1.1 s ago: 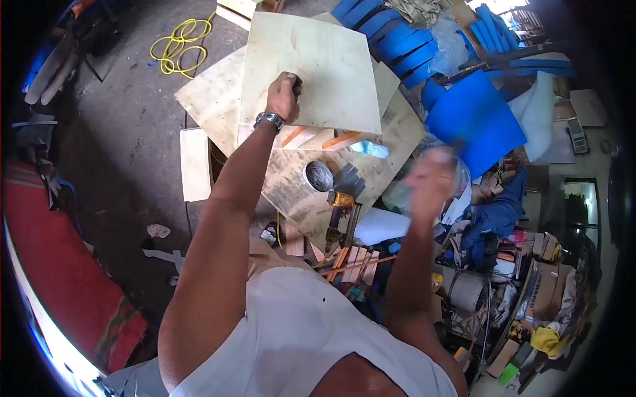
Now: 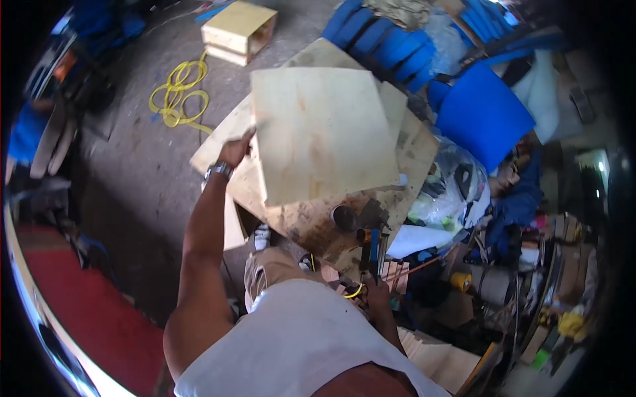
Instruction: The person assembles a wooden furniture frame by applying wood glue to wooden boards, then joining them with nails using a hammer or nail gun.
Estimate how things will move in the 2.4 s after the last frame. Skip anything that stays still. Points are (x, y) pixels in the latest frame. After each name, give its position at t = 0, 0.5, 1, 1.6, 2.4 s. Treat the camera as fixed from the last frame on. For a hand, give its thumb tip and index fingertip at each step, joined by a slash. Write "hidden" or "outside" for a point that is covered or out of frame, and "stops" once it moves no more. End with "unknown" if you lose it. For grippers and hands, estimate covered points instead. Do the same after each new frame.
plywood box frame: (320, 135) (302, 144) (296, 120) stops
blue-handled hammer: (374, 243) (378, 200) (412, 227) (387, 250) (340, 261)
left hand: (252, 128)/(249, 153) (275, 196)/(280, 198) (334, 252)/(334, 245) (330, 280)/(331, 275) (258, 223)/(264, 229)
right hand: (368, 276)/(364, 284) (369, 232)/(369, 240) (405, 255)/(402, 258) (381, 282)/(381, 280) (332, 294)/(332, 300)

